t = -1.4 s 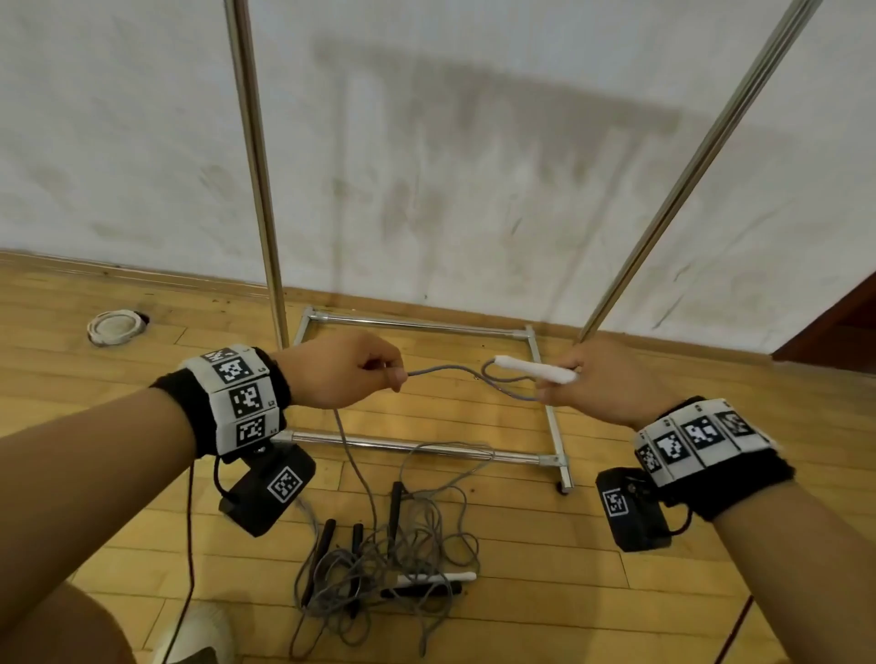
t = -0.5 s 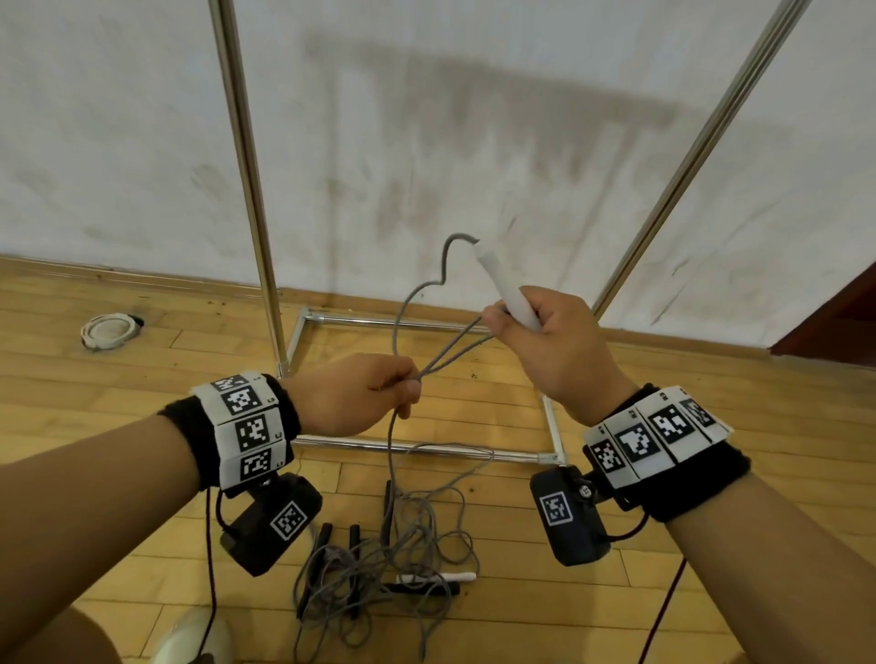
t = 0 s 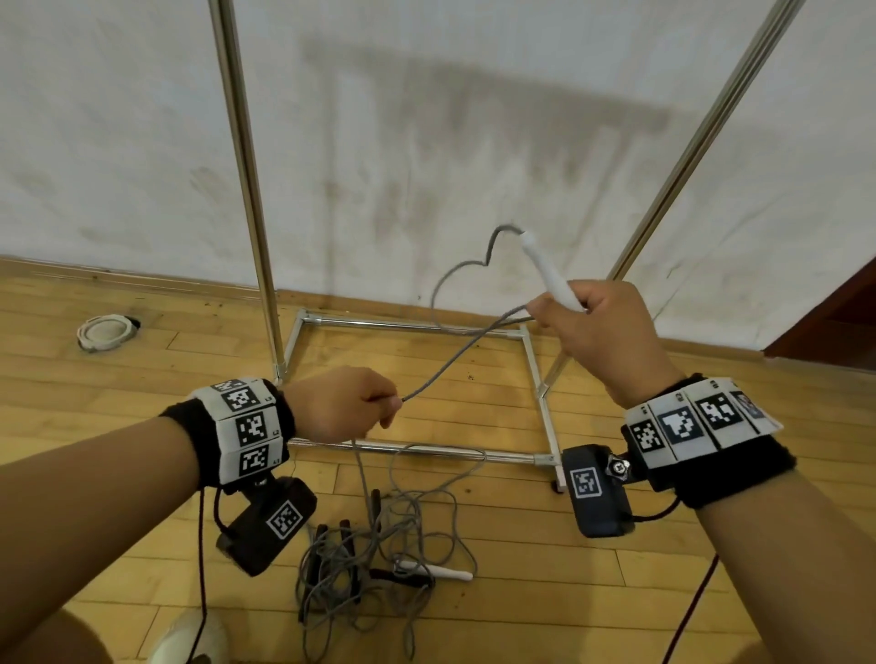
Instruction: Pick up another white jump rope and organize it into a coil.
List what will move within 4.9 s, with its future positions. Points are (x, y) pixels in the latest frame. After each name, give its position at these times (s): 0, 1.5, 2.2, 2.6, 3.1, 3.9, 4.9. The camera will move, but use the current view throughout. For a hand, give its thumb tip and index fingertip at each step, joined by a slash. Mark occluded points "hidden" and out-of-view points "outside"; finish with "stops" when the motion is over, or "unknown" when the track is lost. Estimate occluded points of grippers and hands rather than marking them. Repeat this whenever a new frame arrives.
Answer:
white-handled jump rope with grey cord: (546, 271) (523, 309) (521, 262) (541, 292) (475, 312) (539, 289) (544, 253)
left hand: (401, 395)/(386, 426) (412, 374)/(402, 402) (396, 368)/(392, 394) (382, 348)/(380, 377) (434, 331)/(425, 362) (389, 369)/(385, 397) (387, 398)/(375, 429)
right hand: (530, 297)/(535, 313) (511, 328)/(507, 331) (501, 281)/(507, 306) (533, 310)/(544, 331) (452, 338)/(447, 350) (519, 326)/(519, 320) (518, 276)/(516, 291)

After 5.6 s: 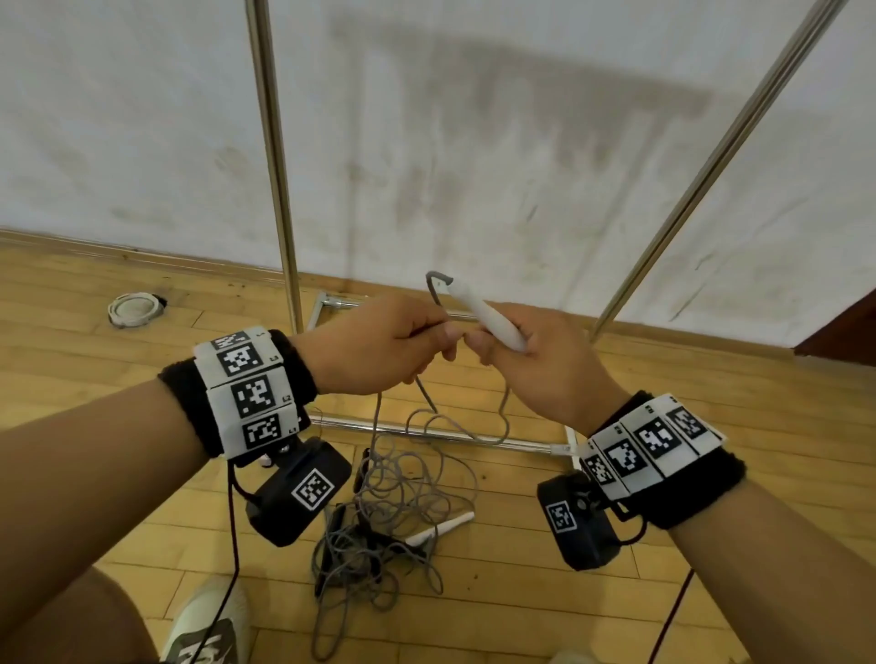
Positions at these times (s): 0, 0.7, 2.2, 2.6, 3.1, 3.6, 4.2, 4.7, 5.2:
white-handled jump rope with grey cord: (486, 316) (513, 296) (514, 267) (568, 255) (492, 296) (567, 247) (491, 261) (596, 229) (525, 292)
left hand: (456, 321)/(449, 356) (431, 350)/(427, 378) (423, 346)/(411, 374) (401, 363)/(393, 390) (445, 328)/(434, 354) (397, 338)/(397, 365) (432, 320)/(427, 338) (387, 323)/(374, 355) (446, 325)/(444, 348)
right hand: (467, 330)/(474, 348) (501, 319)/(500, 310) (489, 289)/(485, 309) (551, 280)/(545, 273) (469, 320)/(473, 339) (547, 265)/(543, 270) (472, 285)/(482, 310) (562, 252)/(558, 268) (506, 311)/(497, 305)

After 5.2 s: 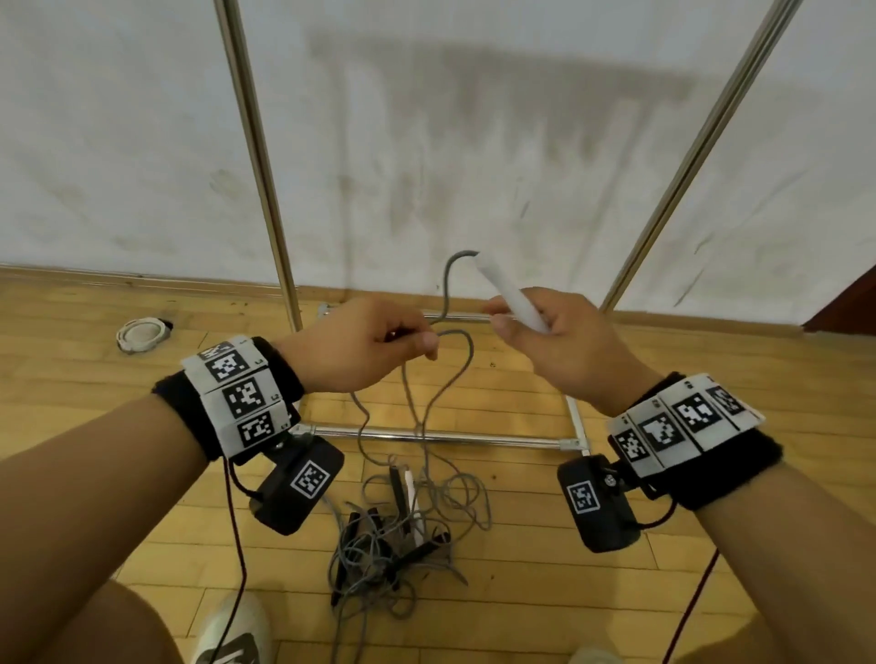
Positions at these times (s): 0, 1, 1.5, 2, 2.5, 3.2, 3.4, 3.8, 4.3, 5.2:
white-handled jump rope with grey cord: (511, 293) (591, 218) (476, 293) (574, 215) (450, 311) (540, 239) (535, 255) (449, 373) (433, 400) (465, 274)
left hand: (435, 332)/(434, 354) (396, 380)/(391, 407) (437, 322)/(434, 350) (379, 373)/(378, 400) (425, 335)/(423, 361) (395, 394)/(406, 386) (408, 368)/(405, 360) (437, 328)/(425, 322) (448, 339)/(444, 334) (439, 323)/(438, 339)
right hand: (493, 314)/(484, 308) (564, 241)/(562, 252) (461, 319)/(465, 330) (544, 238)/(542, 259) (433, 334)/(431, 343) (514, 260)/(512, 281) (519, 269)/(520, 273) (457, 360)/(448, 347) (424, 390)/(420, 374) (472, 305)/(471, 298)

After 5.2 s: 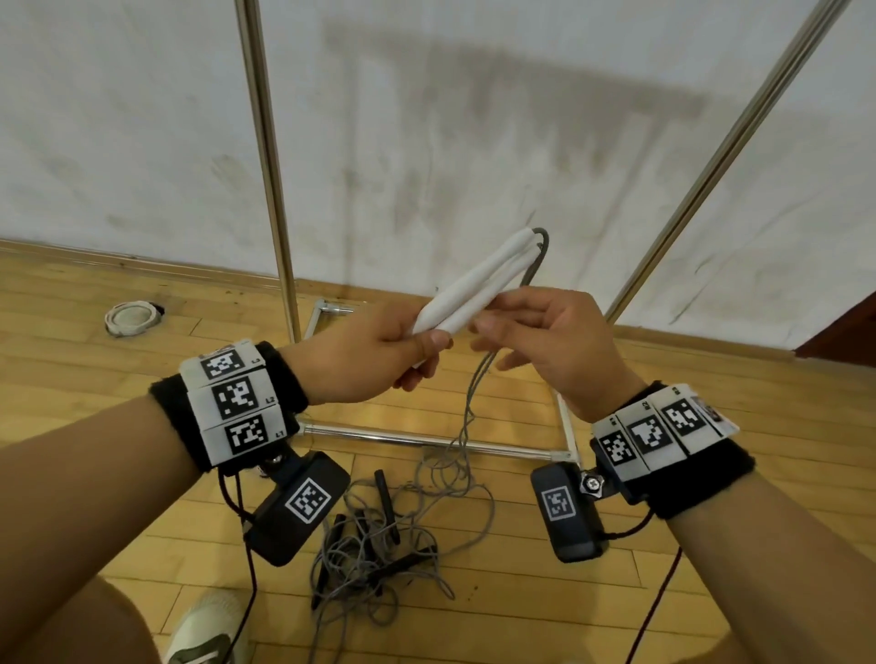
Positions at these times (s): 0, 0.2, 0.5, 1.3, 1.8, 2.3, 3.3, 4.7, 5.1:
white-handled jump rope with grey cord: (476, 285) (479, 286) (449, 253) (472, 278) (470, 280) (467, 281) (467, 448) (469, 344) (489, 369)
left hand: (446, 333)/(444, 349) (439, 334)/(442, 350) (415, 300)/(413, 318) (440, 323)/(442, 337) (447, 310)/(444, 353) (448, 323)/(435, 348) (436, 459)/(405, 455) (445, 372)/(424, 394) (462, 394)/(439, 419)
right hand: (482, 317)/(480, 309) (508, 307)/(528, 299) (517, 301)/(505, 341) (452, 343)/(453, 334) (435, 345)/(444, 356) (444, 374)/(447, 384) (433, 408)/(463, 430) (456, 395)/(446, 430) (462, 436)/(450, 440)

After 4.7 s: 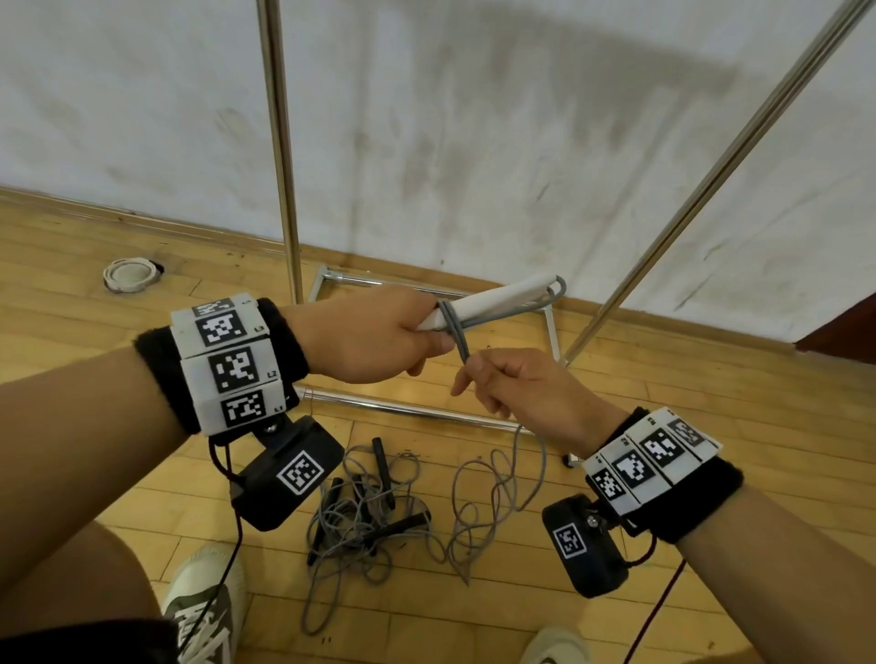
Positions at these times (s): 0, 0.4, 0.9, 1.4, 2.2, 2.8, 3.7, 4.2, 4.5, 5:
white-handled jump rope with grey cord: (482, 307) (502, 332) (498, 424) (469, 405) (489, 328) (466, 289) (493, 329) (490, 433) (473, 412) (472, 327)
left hand: (456, 333)/(434, 354) (474, 355)/(450, 379) (462, 439)/(427, 446) (439, 415)/(408, 423) (467, 351)/(437, 361) (450, 315)/(426, 336) (470, 354)/(435, 372) (463, 445)/(427, 445) (447, 422)/(413, 425) (449, 347)/(420, 358)
right hand: (466, 358)/(453, 393) (469, 400)/(459, 401) (473, 403)/(482, 420) (462, 361)/(474, 401) (476, 380)/(459, 404) (487, 347)/(463, 382) (476, 399)/(465, 398) (479, 396)/(490, 418) (476, 352)/(490, 400) (480, 371)/(464, 359)

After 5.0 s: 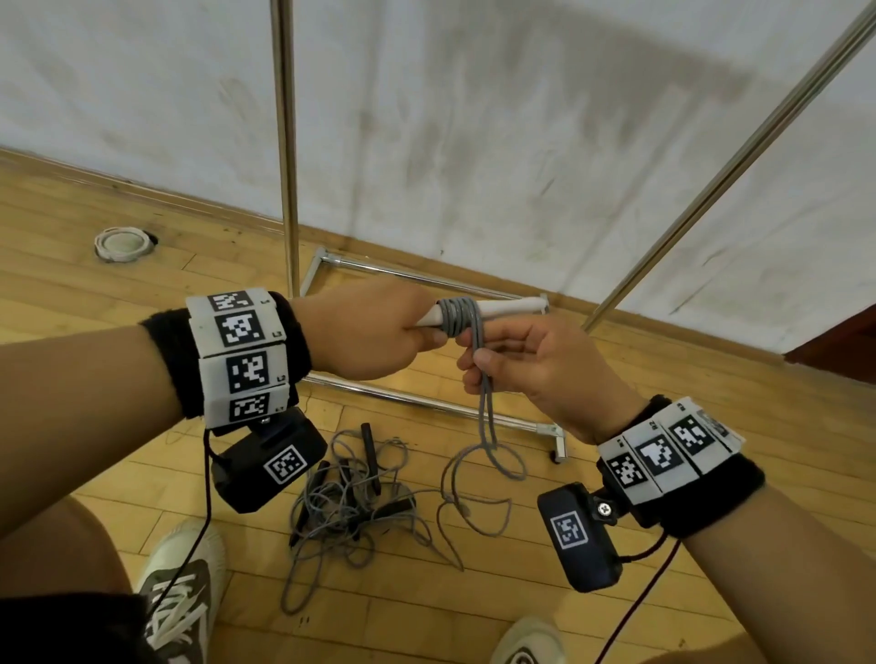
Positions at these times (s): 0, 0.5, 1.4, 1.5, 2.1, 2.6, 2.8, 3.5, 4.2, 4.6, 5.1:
white-handled jump rope with grey cord: (471, 314) (495, 330) (471, 419) (467, 406) (468, 310) (494, 350) (501, 390) (465, 380) (483, 314) (494, 348) (485, 420)
left hand: (447, 332)/(417, 342) (468, 351)/(436, 359) (442, 427)/(408, 424) (440, 417)/(406, 415) (444, 329)/(415, 337) (462, 368)/(432, 371) (465, 404)/(429, 400) (436, 393)/(405, 393) (455, 333)/(423, 343) (458, 365)/(430, 374) (450, 427)/(415, 426)
right hand: (476, 358)/(461, 345) (485, 377)/(471, 384) (478, 368)/(502, 389) (480, 348)/(499, 382) (493, 363)/(477, 349) (495, 384)/(479, 386) (505, 403)/(494, 402) (499, 333)/(498, 376) (493, 348)/(476, 369) (493, 372)/(481, 380) (491, 382)/(510, 401)

